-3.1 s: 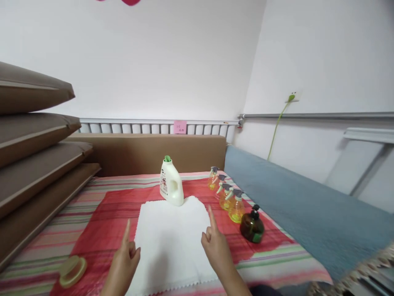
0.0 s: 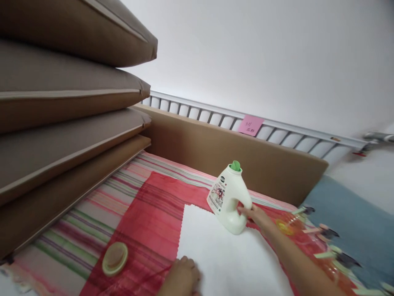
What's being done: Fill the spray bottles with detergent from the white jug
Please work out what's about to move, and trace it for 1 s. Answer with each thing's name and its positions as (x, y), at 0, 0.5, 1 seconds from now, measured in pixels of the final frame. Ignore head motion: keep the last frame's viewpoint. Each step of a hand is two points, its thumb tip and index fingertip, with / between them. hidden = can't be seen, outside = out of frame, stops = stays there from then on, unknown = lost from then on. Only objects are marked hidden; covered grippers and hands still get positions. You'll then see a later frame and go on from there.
white detergent jug: (229, 200) (241, 225) outside
right hand: (239, 205)/(238, 207) (253, 240)/(255, 238) outside

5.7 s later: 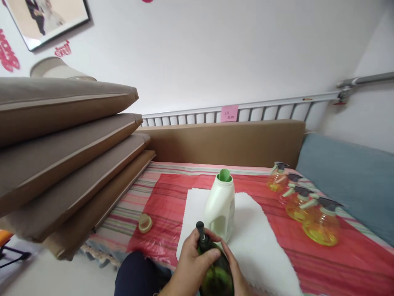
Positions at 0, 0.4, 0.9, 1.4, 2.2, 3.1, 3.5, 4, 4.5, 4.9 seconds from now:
white detergent jug: (220, 206) (220, 206) (220, 206) (220, 206) (220, 206) (220, 206) (220, 206) (231, 211) (222, 203) (236, 215)
dark green bottle: (215, 272) (214, 279) (216, 272) (217, 274) (215, 278) hidden hidden hidden (308, 263) (303, 207)
black pump head with tube: (202, 234) (201, 239) (204, 231) (200, 233) (185, 219) (179, 221) (197, 225) (207, 225) (191, 199) (202, 209)
left hand: (217, 248)/(216, 238) (213, 264)/(221, 241) (212, 248)/(212, 230) (215, 250)/(209, 225) (198, 227)/(195, 216) (183, 206)/(182, 211) (196, 214)/(201, 211) (210, 216)/(212, 221) (198, 192)/(198, 201) (208, 202)/(207, 204)
right hand: (211, 284)/(220, 240) (200, 272)/(203, 238) (219, 294)/(222, 238) outside/(221, 242) outside/(220, 245) unknown

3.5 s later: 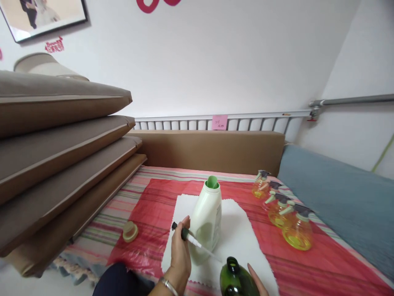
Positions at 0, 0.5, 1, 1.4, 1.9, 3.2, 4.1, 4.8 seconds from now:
white detergent jug: (206, 220) (214, 218) (204, 210) (215, 222) (213, 220) (207, 219) (204, 220) (204, 221)
dark green bottle: hidden hidden (285, 268) (280, 213) (271, 206) (265, 196) (261, 192) (262, 192)
black pump head with tube: (184, 233) (194, 232) (179, 206) (189, 216) (190, 218) (191, 219) (193, 220) (195, 221)
left hand: (183, 222)/(189, 218) (197, 223)/(199, 228) (186, 199)/(186, 207) (196, 209)/(195, 211) (198, 213)/(196, 215) (199, 213)/(198, 216) (198, 213)/(196, 218) (199, 214)/(198, 220)

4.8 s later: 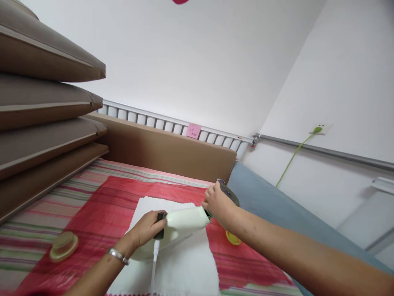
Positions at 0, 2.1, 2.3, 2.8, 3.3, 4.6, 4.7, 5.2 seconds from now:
white detergent jug: (174, 228) (174, 219) stops
dark green bottle: (223, 199) hidden outside outside (164, 294) (164, 292) (161, 293) (158, 295)
black pump head with tube: (160, 228) (132, 233) (129, 231) (141, 245) (154, 254) (151, 252) (150, 254) (149, 255)
left hand: (166, 220)/(163, 226) (136, 222)/(145, 222) (133, 221)/(143, 220) (146, 235)/(158, 235) (157, 263)/(161, 245) (147, 260)/(144, 234) (151, 269)/(147, 239) (156, 272)/(153, 239)

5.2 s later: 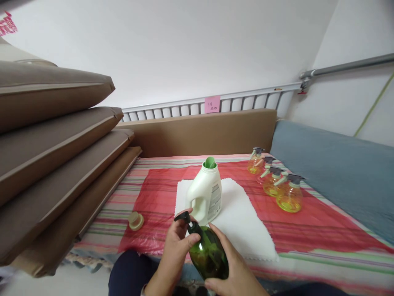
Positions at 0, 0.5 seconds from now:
dark green bottle: (209, 253) (208, 264)
right hand: (215, 281)/(210, 225) outside/(203, 230)

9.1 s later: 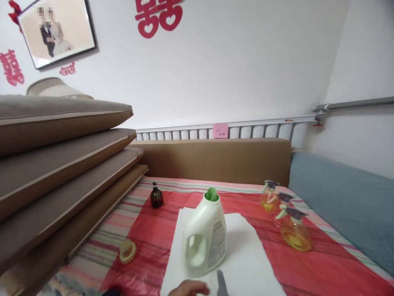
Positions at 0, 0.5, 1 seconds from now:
yellow spray bottle: (279, 279) outside outside

